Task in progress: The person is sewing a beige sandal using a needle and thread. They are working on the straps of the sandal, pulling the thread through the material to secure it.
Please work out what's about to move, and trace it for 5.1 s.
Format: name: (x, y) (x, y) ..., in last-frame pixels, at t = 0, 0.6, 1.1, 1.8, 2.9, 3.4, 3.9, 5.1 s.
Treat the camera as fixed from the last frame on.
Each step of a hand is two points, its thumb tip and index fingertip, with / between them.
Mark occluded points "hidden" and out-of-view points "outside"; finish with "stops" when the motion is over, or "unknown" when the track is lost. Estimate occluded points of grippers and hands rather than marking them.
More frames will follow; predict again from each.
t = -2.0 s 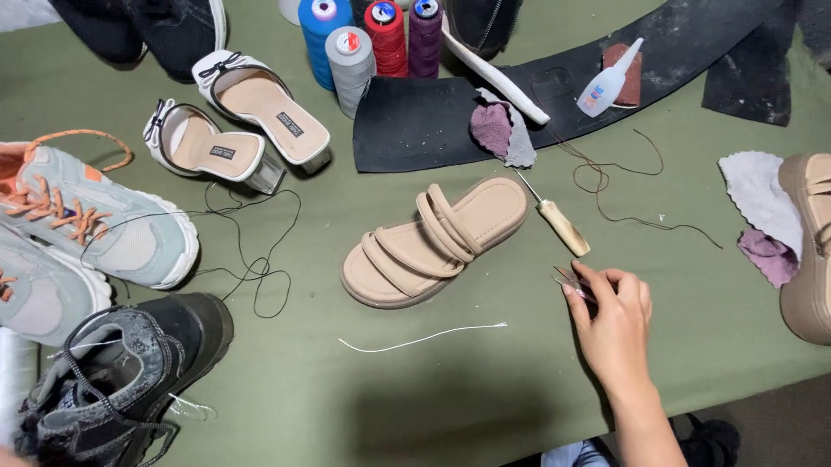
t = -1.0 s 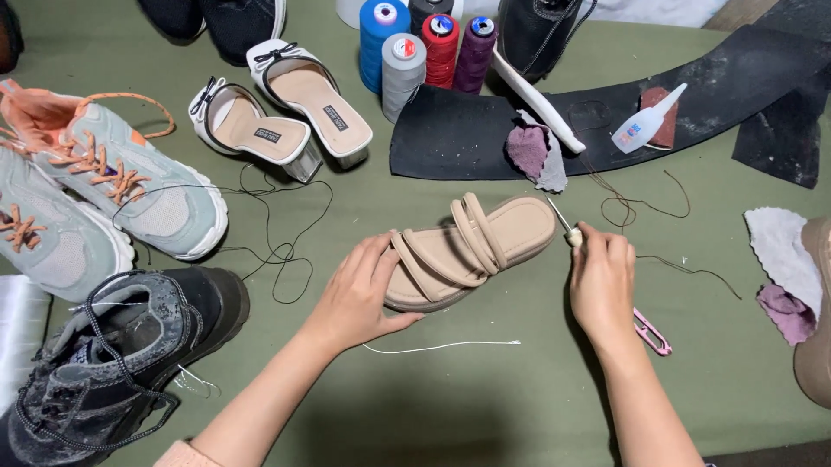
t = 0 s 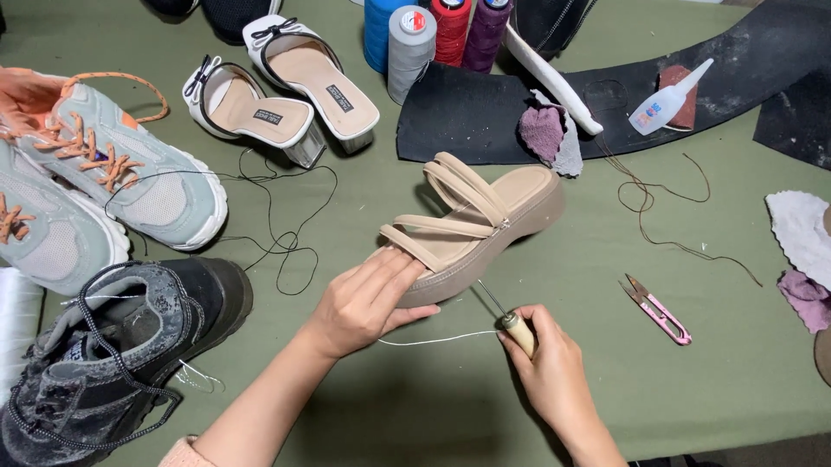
beige strappy platform sandal: (467, 233) (473, 249) (474, 249) (472, 248) (470, 241) stops
wooden-handled awl: (514, 327) (575, 358) (493, 365) (492, 360) (509, 338) (516, 333) (519, 333) (504, 332)
left hand: (442, 305)/(422, 261) (412, 286)/(439, 278) (431, 293)/(439, 274) (428, 311)/(441, 271) (427, 290)/(428, 270) (440, 292)/(424, 268) (443, 296)/(426, 264) (427, 290)/(430, 262)
right hand: (504, 336)/(513, 329) (569, 364)/(564, 335) (492, 371)/(479, 336) (490, 366)/(475, 328) (533, 367)/(486, 312) (512, 348)/(485, 305) (517, 350)/(485, 303) (540, 370)/(482, 308)

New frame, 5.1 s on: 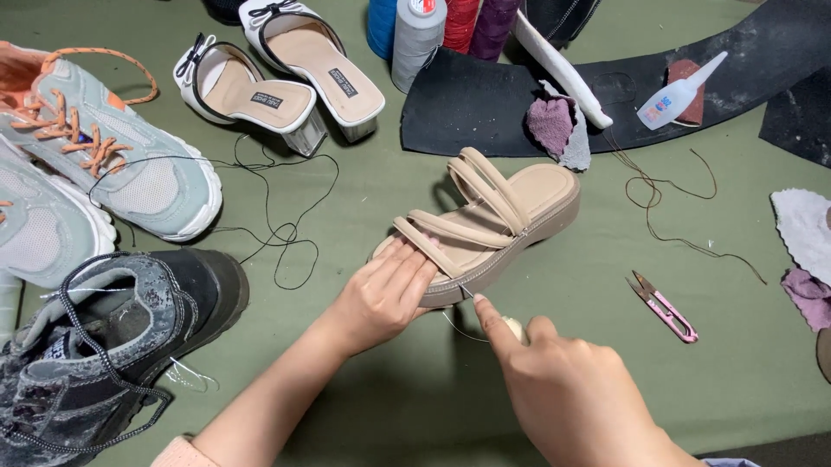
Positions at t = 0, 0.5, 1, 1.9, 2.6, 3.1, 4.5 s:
wooden-handled awl: (510, 328) (495, 336) (506, 335) (483, 335) (480, 335) (491, 327) (513, 349)
left hand: (433, 284)/(436, 255) (418, 286)/(439, 263) (423, 288)/(436, 267) (448, 283)/(434, 250) (439, 288)/(436, 256) (418, 278)/(438, 256) (433, 276)/(447, 254)
right hand: (547, 368)/(488, 304) (496, 344)/(474, 308) (528, 362)/(484, 309) (487, 339)/(478, 305) (478, 343)/(468, 310) (525, 350)/(485, 295) (502, 350)/(488, 310)

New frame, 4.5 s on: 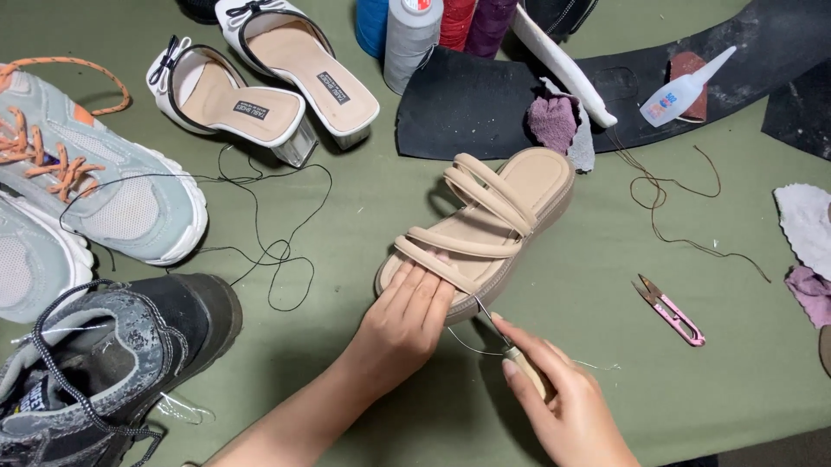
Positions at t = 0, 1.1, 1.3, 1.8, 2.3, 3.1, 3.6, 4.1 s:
beige strappy platform sandal: (478, 235) (475, 235) (479, 233) (482, 234) (533, 286) (533, 285) (530, 276) (527, 277)
wooden-handled awl: (522, 366) (513, 344) (534, 351) (529, 335) (595, 378) (592, 378) (604, 375) (592, 360)
left hand: (438, 297)/(451, 271) (434, 289)/(450, 259) (433, 277)/(447, 253) (433, 281)/(449, 255) (495, 335)/(502, 313) (487, 356)/(502, 338) (474, 351)/(498, 333) (478, 354)/(496, 330)
right hand: (511, 368)/(494, 325) (519, 366)/(500, 328) (528, 336)/(494, 314) (535, 348)/(505, 312) (621, 398)/(577, 366) (632, 421)/(584, 367) (624, 416)/(567, 355) (666, 400)/(557, 341)

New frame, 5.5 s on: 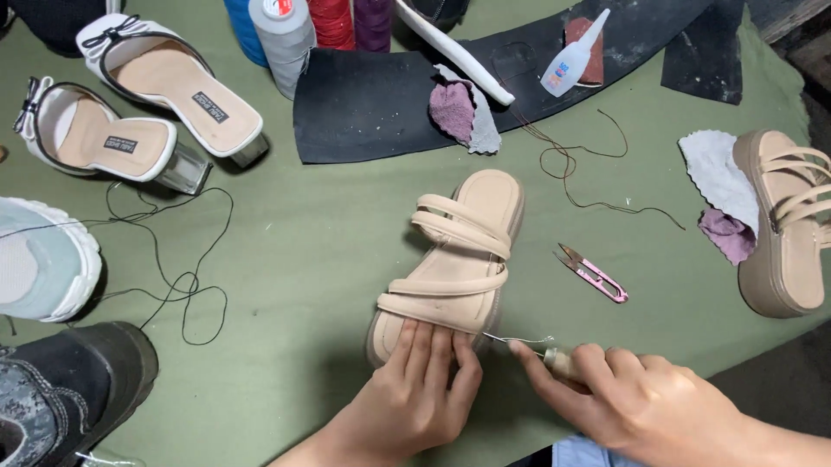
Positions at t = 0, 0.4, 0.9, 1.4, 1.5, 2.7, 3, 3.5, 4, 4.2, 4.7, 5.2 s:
beige strappy platform sandal: (451, 269) (450, 266) (449, 266) (448, 252) (444, 247) (439, 258) (444, 262) (445, 259) (441, 256) (434, 257) (426, 259) (415, 258)
wooden-handled awl: (558, 361) (542, 367) (538, 358) (522, 358) (535, 357) (527, 353) (536, 355) (519, 355) (516, 345) (515, 343) (520, 341) (515, 347)
left hand: (468, 353)/(458, 341) (461, 349)/(454, 342) (457, 343)/(448, 341) (447, 333)/(442, 325) (442, 328)/(440, 316) (441, 341)/(447, 328) (449, 342)/(452, 334) (453, 346)/(454, 329) (447, 357)/(458, 325) (445, 345)/(449, 325) (444, 347)/(446, 321) (438, 340)/(441, 320)
right hand: (564, 371)/(520, 346) (536, 369)/(501, 363) (539, 364)/(505, 342) (517, 368)/(489, 345) (521, 361)/(490, 336) (515, 365)/(498, 340) (519, 357)/(490, 351) (509, 352)/(479, 355) (511, 351)/(496, 329) (516, 350)/(501, 326) (517, 346)/(507, 321) (521, 343)/(488, 340)

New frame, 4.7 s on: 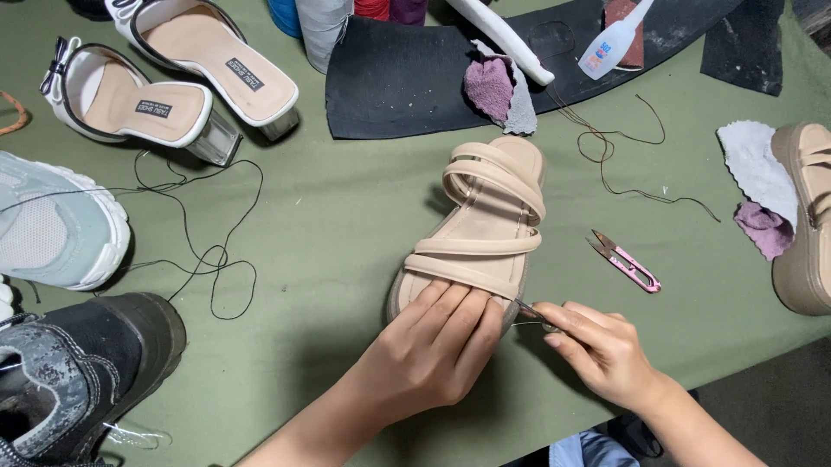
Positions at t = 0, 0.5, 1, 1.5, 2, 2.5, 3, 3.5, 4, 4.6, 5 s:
beige strappy platform sandal: (476, 237) (467, 237) (464, 232) (466, 234) (463, 234) (460, 234) (454, 228) (452, 223) stops
wooden-handled awl: (554, 330) (548, 336) (548, 346) (566, 330) (551, 331) (542, 323) (551, 340) (569, 303) (541, 329) (536, 309) (541, 306)
left hand: (495, 328)/(496, 302) (489, 321)/(490, 301) (483, 309)/(486, 295) (480, 306)/(480, 295) (472, 311)/(477, 297) (479, 309)/(473, 305) (458, 295)/(457, 303) (439, 284)/(448, 282) (433, 271)/(429, 296) (431, 278)/(433, 303) (430, 275)/(436, 290)
right hand: (551, 335)/(541, 309) (556, 332)/(518, 328) (556, 330)/(520, 339) (567, 328)/(531, 324) (558, 326)/(522, 329) (542, 328)/(533, 309) (555, 313)/(521, 330) (567, 308)/(533, 298) (549, 305)/(516, 321) (534, 309)/(526, 293) (536, 311)/(518, 305)

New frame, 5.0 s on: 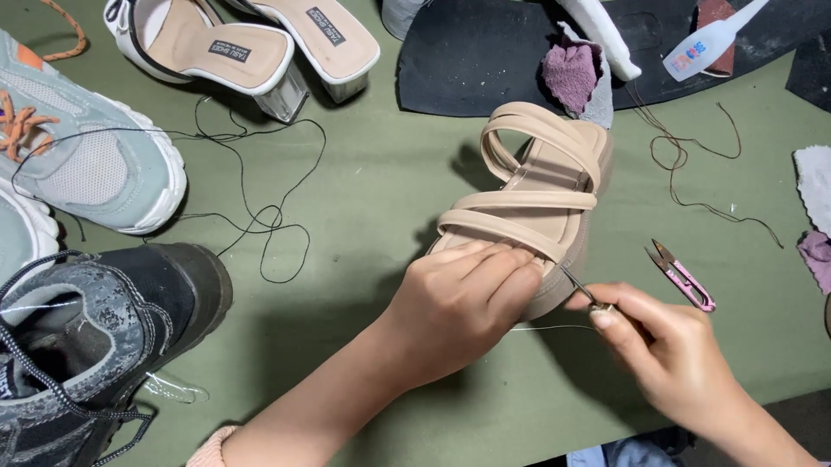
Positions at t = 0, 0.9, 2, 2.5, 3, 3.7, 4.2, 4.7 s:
beige strappy platform sandal: (525, 210) (524, 204) (527, 230) (506, 239) stops
wooden-handled awl: (604, 311) (582, 289) (565, 332) (543, 364) stops
white thread: (552, 327) (552, 327) (552, 327) (552, 327) (598, 446) (470, 308) (484, 279) (505, 294)
left hand: (518, 265)/(521, 281) (525, 267)/(522, 266) (547, 309)/(545, 308) (479, 395)/(474, 380) outside/(606, 428) (423, 308)/(427, 307) (460, 291)/(460, 293) (462, 301)/(463, 303)
right hand: (601, 315)/(576, 307) (581, 307)/(572, 308) (554, 346)/(559, 323) (571, 341)/(564, 315) (608, 442)/(631, 456) (529, 299)/(515, 294) (495, 286)/(492, 282) (543, 292)/(548, 297)

